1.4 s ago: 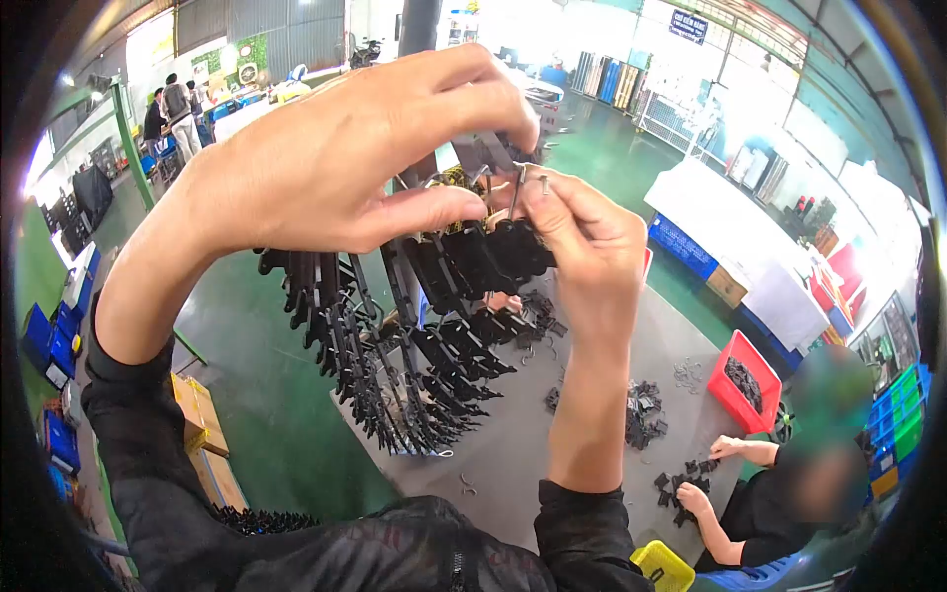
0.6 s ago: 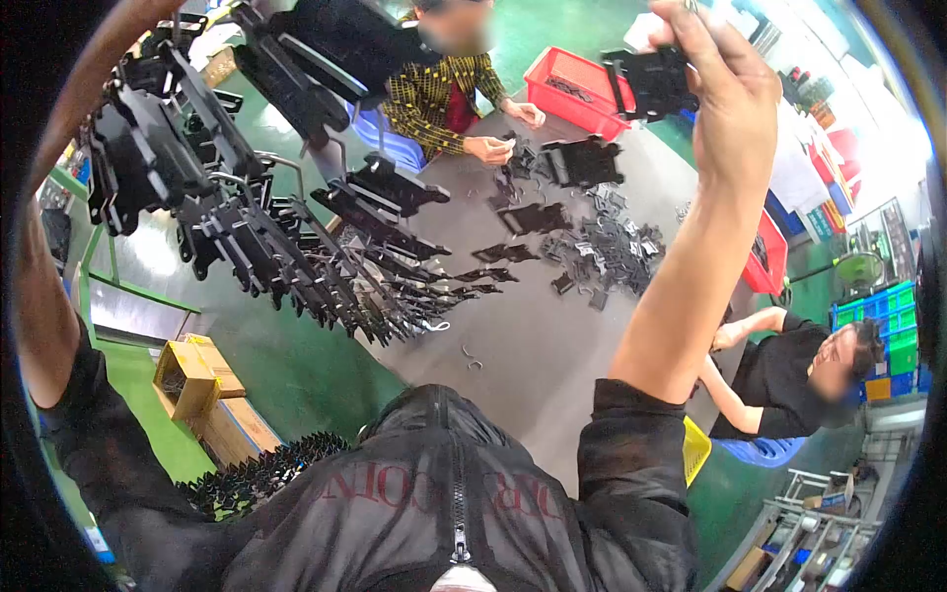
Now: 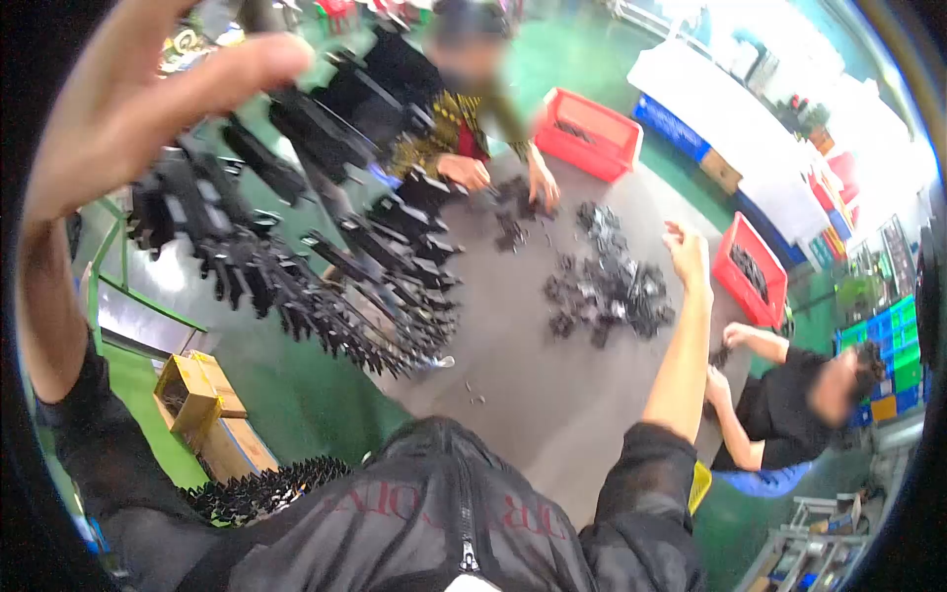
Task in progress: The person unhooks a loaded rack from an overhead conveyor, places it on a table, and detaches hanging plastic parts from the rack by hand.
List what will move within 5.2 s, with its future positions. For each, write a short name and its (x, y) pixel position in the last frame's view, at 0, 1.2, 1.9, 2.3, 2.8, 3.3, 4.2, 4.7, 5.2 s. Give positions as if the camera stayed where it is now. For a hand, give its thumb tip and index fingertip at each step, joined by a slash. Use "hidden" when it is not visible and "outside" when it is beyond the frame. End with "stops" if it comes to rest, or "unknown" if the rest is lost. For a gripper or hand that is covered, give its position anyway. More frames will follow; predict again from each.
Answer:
metal rack with spoked discs: (329, 215) (236, 205) (362, 251) (380, 243) (220, 208) (218, 223) (237, 183) (320, 211) (248, 176)
chain of black parts: hidden (451, 191) (653, 267) (685, 289) hidden hidden hidden hidden hidden
chain of black parts: hidden hidden hidden hidden hidden hidden (427, 159) (581, 214) hidden
left hand: (270, 50)/outside (264, 50)/outside (227, 47)/outside (256, 39)/outside (231, 62)/outside (263, 39)/outside (268, 56)/outside (273, 28)/outside (266, 42)/outside
right hand: (666, 232)/(665, 219) outside (752, 168)/(736, 156) (709, 261)/(709, 253) outside outside outside (641, 77)/(629, 76) (580, 87)/(573, 63)

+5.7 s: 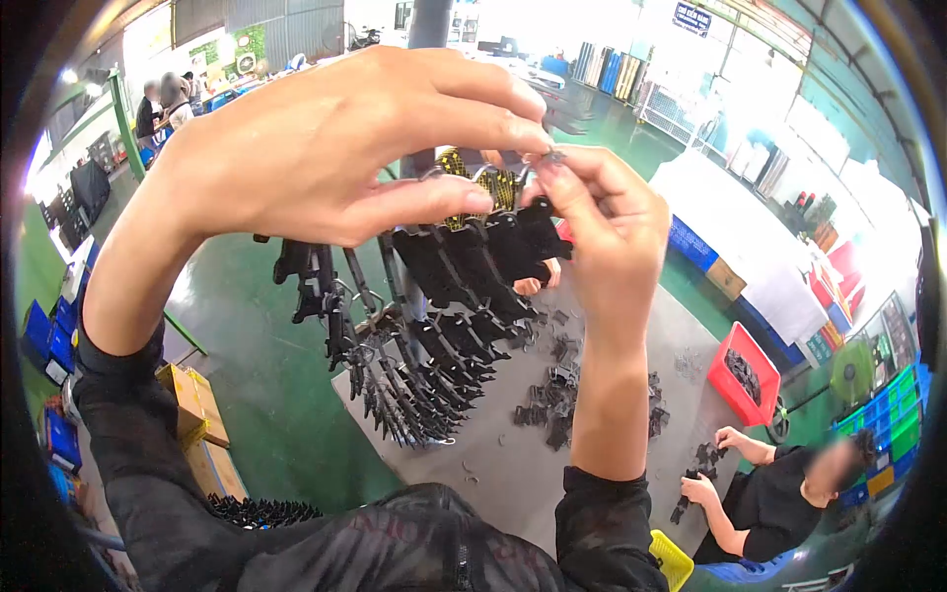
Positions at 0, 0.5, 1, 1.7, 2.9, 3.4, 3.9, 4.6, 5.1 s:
metal rack with spoked discs: (417, 289) (417, 285) (441, 291) (437, 298) (383, 288) (408, 289) (432, 306) (450, 319) (409, 282)
chain of black parts: hidden hidden (533, 303) (632, 371) hidden hidden hidden hidden hidden
chain of black parts: hidden hidden hidden hidden hidden (512, 299) (527, 324) (673, 382) hidden
left hand: (446, 192)/(527, 137) (433, 180)/(527, 114) (461, 192)/(550, 150) (429, 182)/(504, 109) (417, 191)/(496, 113) (426, 200)/(515, 118) (437, 209)/(523, 142) (422, 189)/(511, 107) (402, 203)/(498, 126)
right hand: (552, 168)/(540, 154) (547, 180)/(533, 171) (560, 178)/(547, 174) (669, 324)/(667, 320) (583, 209)/(574, 197) (529, 171)/(515, 156) (580, 193)/(567, 188) (691, 368)/(694, 358) (534, 188)/(527, 152)

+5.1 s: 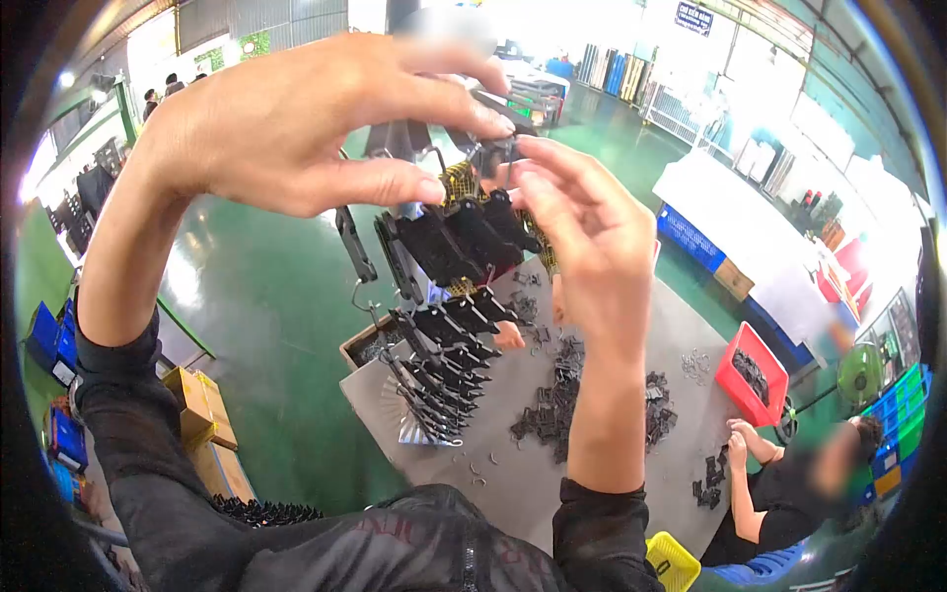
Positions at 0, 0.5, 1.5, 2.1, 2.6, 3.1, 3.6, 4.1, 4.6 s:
metal rack with spoked discs: (414, 274) (385, 270) (399, 264) (415, 278) (336, 271) (342, 273) (359, 251) (379, 247) (416, 289)
chain of black parts: hidden hidden (505, 303) (646, 327) hidden hidden hidden hidden hidden
chain of black parts: hidden hidden hidden hidden hidden hidden hidden (508, 304) (659, 328)
chain of black parts: hidden hidden hidden hidden hidden hidden hidden (433, 304) (469, 305)
left hand: (408, 199)/(497, 125) (411, 168)/(490, 114) (377, 144)/(484, 142) (358, 126)/(439, 104) (392, 131)/(461, 117) (414, 157)/(477, 138) (382, 120)/(482, 105) (399, 122)/(469, 114) (385, 124)/(495, 119)
right hand: (534, 184)/(527, 151) (560, 168)/(546, 160) (515, 165)/(503, 157) (703, 255)/(699, 251) (550, 191)/(542, 172) (536, 155)/(521, 152) (545, 169)/(534, 157) (549, 158)/(531, 157) (708, 257)/(706, 254)

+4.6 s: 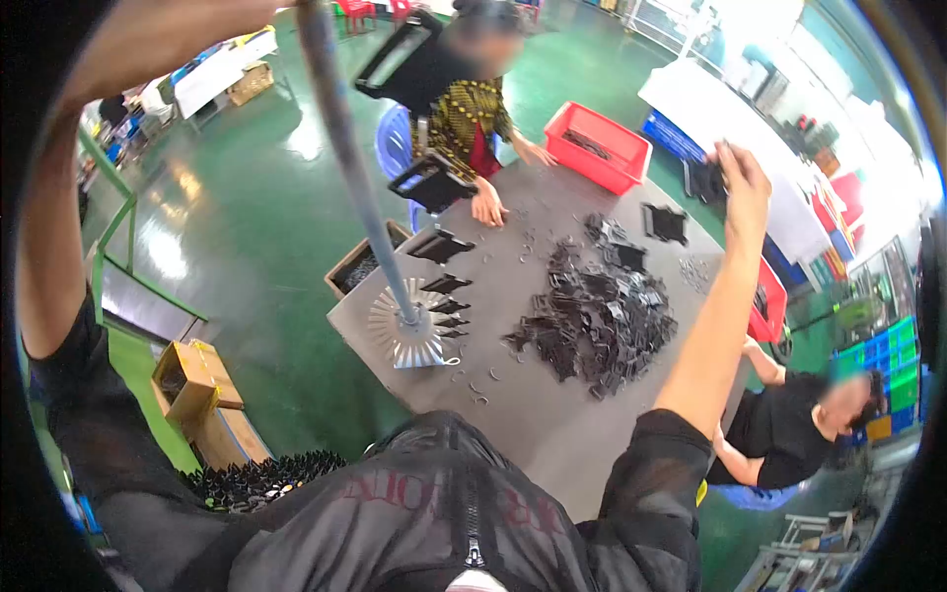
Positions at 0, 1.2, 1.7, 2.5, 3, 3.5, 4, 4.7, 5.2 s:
metal rack with spoked discs: (355, 170) (235, 193) (256, 209) (277, 226) (90, 191) (103, 243) (104, 243) (104, 230) (112, 234)
chain of black parts: (432, 184) (589, 208) hidden hidden hidden hidden hidden hidden hidden
right hand: (719, 148)/(715, 146) (686, 68)/(668, 61) unknown

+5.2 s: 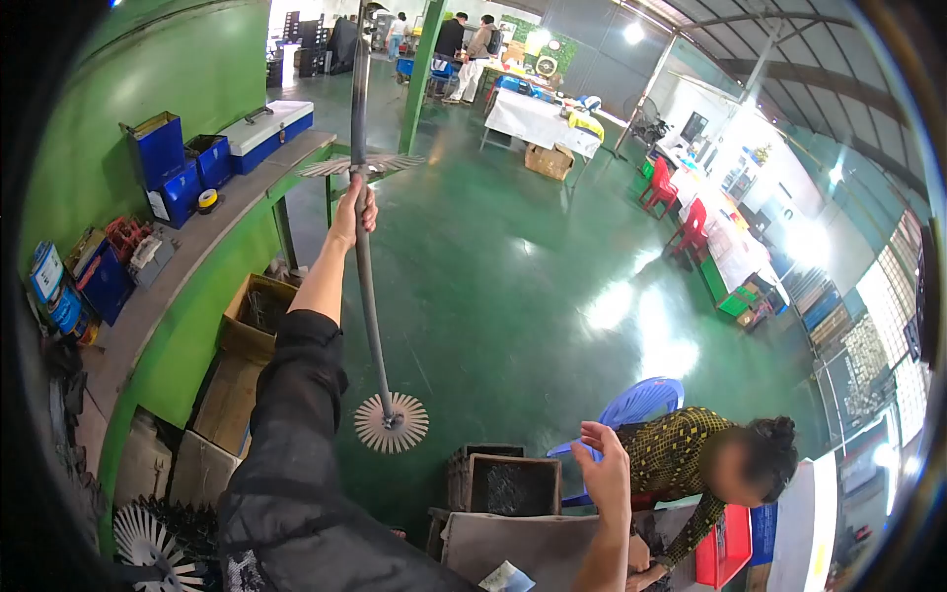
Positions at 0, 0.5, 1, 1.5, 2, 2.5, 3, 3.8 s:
metal rack with spoked discs: (364, 266) (360, 243) (336, 231) (312, 253) stops
metal rack with spoked discs: (160, 555) (160, 555) (160, 555) (160, 555) (160, 555) (160, 555) (188, 581) (194, 525)
left hand: (354, 174)/(366, 203) (370, 187)/(360, 186) (350, 205)/(320, 193) (440, 425)/(434, 406) unknown
right hand: (577, 447)/(587, 427) (577, 450)/(586, 435) (583, 479)/(589, 465) (523, 563)/(529, 546) outside unknown

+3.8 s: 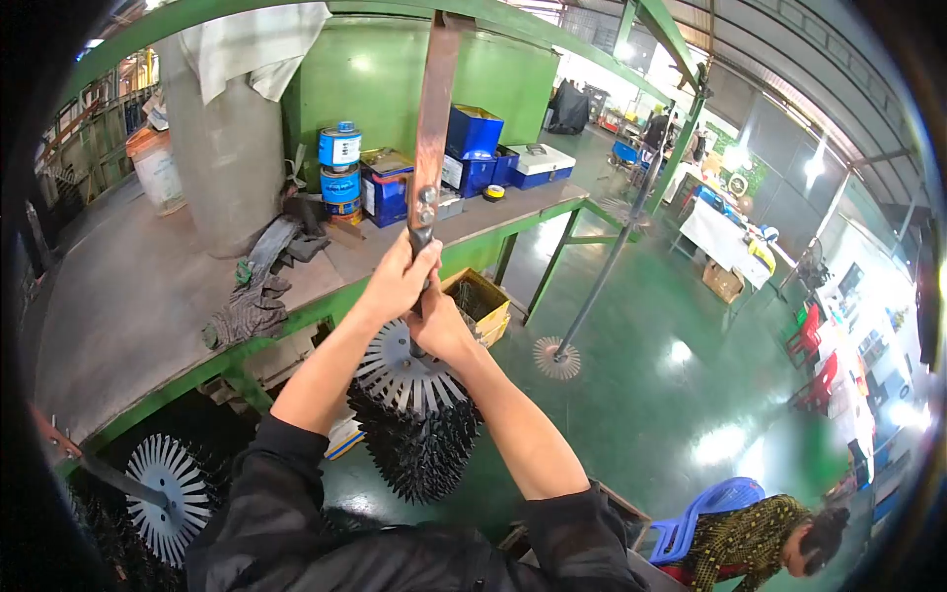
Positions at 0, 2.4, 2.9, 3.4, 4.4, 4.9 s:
metal rack with spoked discs: (414, 392) hidden outside outside outside outside

